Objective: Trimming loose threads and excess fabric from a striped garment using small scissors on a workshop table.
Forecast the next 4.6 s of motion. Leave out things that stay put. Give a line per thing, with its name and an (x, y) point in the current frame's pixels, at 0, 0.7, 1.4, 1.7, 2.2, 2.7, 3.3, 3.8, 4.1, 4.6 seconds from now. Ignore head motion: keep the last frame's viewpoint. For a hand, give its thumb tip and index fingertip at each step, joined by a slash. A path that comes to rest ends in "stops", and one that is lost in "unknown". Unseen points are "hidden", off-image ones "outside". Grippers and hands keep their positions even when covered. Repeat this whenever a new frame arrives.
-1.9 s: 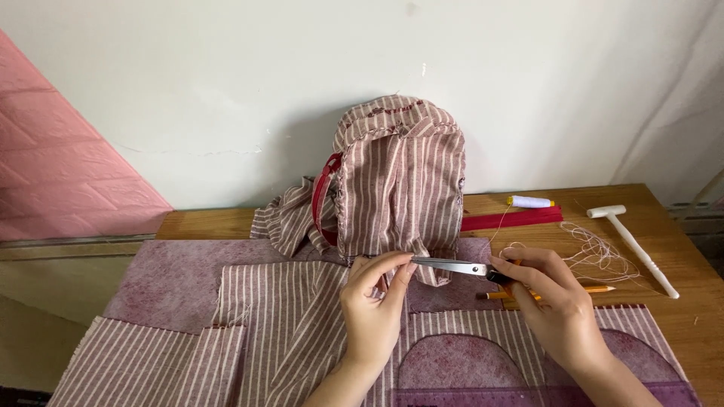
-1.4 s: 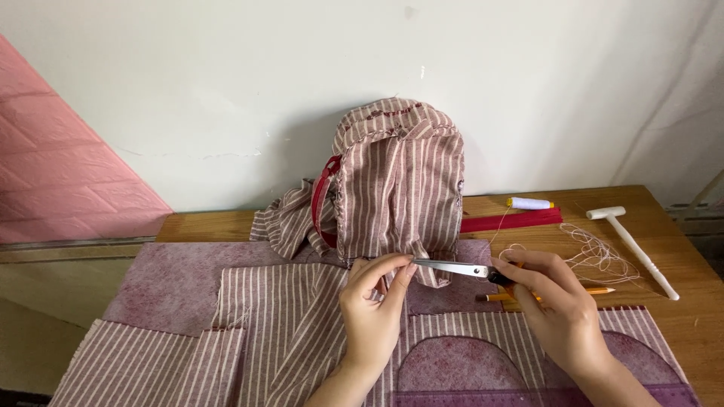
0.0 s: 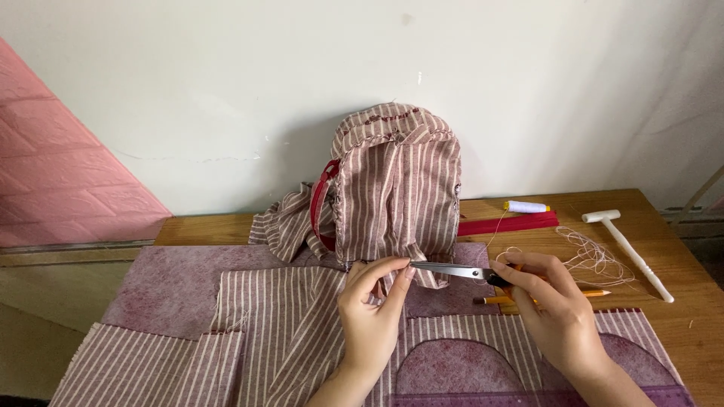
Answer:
scissors with orange and black handles: (480, 274) (483, 272) (478, 275) (478, 275) (482, 269) (489, 279) (482, 287) (483, 283) (479, 289) (477, 290)
left hand: (411, 275)/(406, 260) (409, 273)/(405, 259) (409, 273)/(405, 260) (410, 275)/(405, 259) (410, 274)/(406, 260) (410, 274)/(400, 251) (409, 274)/(406, 259) (410, 276)/(396, 246) (407, 274)/(401, 253) (409, 274)/(404, 257)
right hand: (518, 284)/(498, 267) (520, 283)/(500, 265) (516, 287)/(496, 268) (514, 289)/(494, 268) (514, 284)/(500, 263) (505, 294)/(496, 264) (513, 308)/(498, 280) (510, 308)/(487, 268) (509, 313)/(478, 275) (505, 310)/(475, 275)

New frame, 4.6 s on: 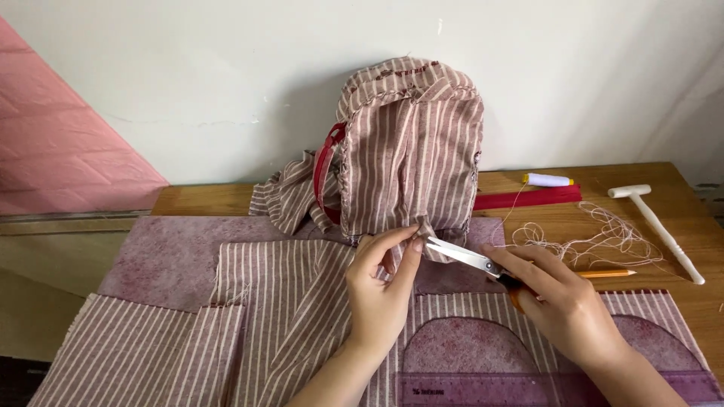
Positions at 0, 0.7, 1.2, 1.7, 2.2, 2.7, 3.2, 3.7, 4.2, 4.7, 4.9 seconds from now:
right hand: (521, 289)/(491, 252) (507, 290)/(489, 252) (509, 286)/(487, 252) (516, 279)/(491, 249) (521, 274)/(493, 249) (520, 275)/(496, 248) (522, 275)/(497, 248) (524, 272)/(499, 249) stops

